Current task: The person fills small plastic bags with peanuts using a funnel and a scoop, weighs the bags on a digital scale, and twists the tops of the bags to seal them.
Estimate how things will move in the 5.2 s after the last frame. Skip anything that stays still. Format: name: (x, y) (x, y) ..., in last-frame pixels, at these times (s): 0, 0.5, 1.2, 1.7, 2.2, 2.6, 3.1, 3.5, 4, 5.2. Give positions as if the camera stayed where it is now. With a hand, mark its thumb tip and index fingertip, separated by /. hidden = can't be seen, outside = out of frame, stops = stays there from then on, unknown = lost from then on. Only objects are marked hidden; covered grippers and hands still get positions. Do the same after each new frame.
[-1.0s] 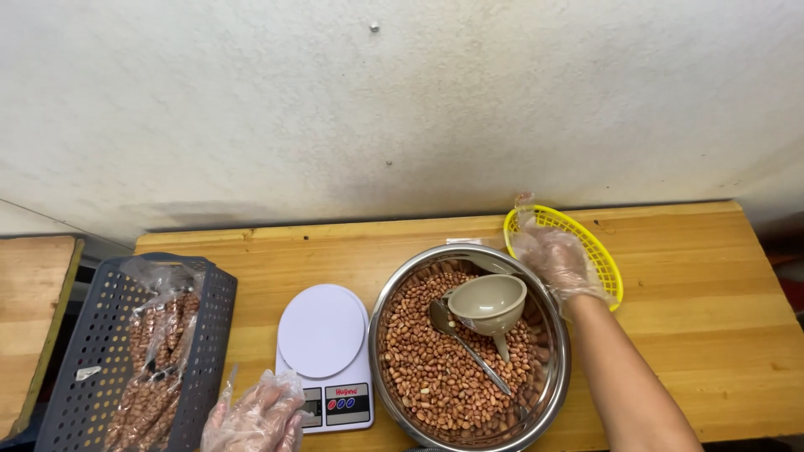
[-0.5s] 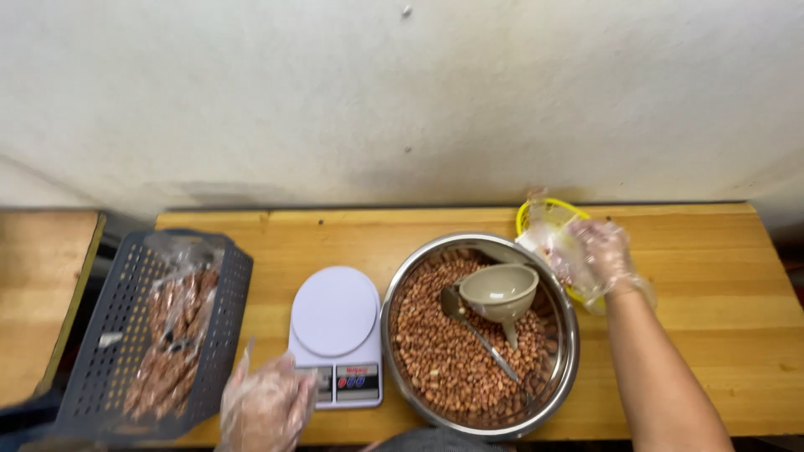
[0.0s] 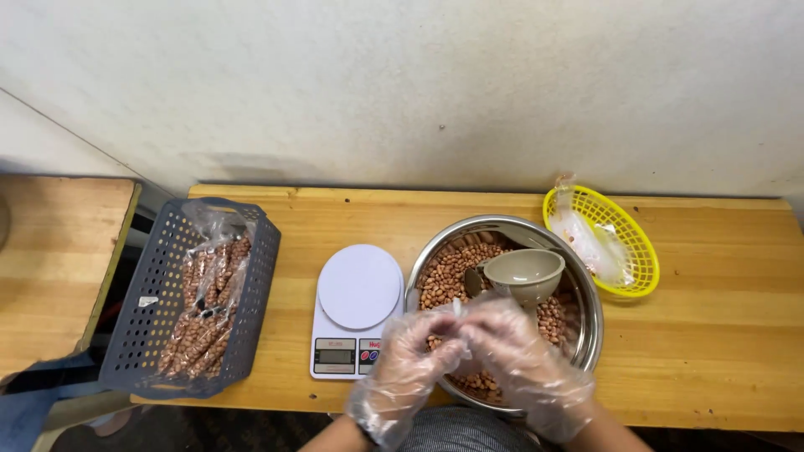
small clear plastic bag: (455, 321) (459, 348) (417, 329) (416, 334) (466, 332) (444, 350) (433, 347) (431, 346) (426, 334) (462, 320)
small clear plastic bag: hidden (482, 321) (618, 248) (632, 256) (627, 253) stops
left hand: (470, 336)/(476, 325) (453, 327)/(455, 347) (399, 319)/(411, 314) (406, 325)/(409, 328) (459, 355)/(470, 361) (427, 348)/(434, 344) (393, 319)/(393, 307) (381, 306)/(378, 299) (406, 314)/(409, 303) (445, 339)/(445, 328)
right hand: (465, 326)/(452, 335) (484, 339)/(480, 343) (616, 232)/(612, 221) (624, 271)/(640, 227) (480, 363)/(466, 327) (479, 370)/(458, 330) (479, 370)/(472, 371) (486, 373)/(482, 362) (534, 304)/(541, 287) (482, 355)/(467, 360)

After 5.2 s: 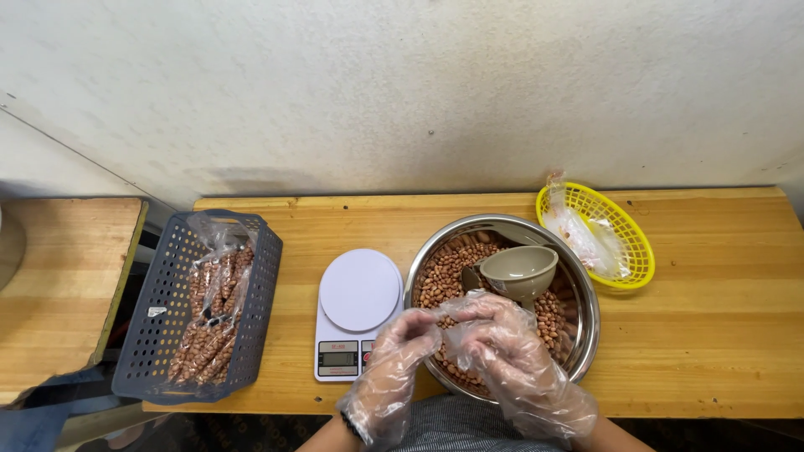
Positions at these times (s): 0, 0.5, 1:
small clear plastic bag: (455, 316) (442, 332) (449, 335)
left hand: (440, 337)/(441, 326) (452, 345)/(453, 346) (454, 348)/(453, 349)

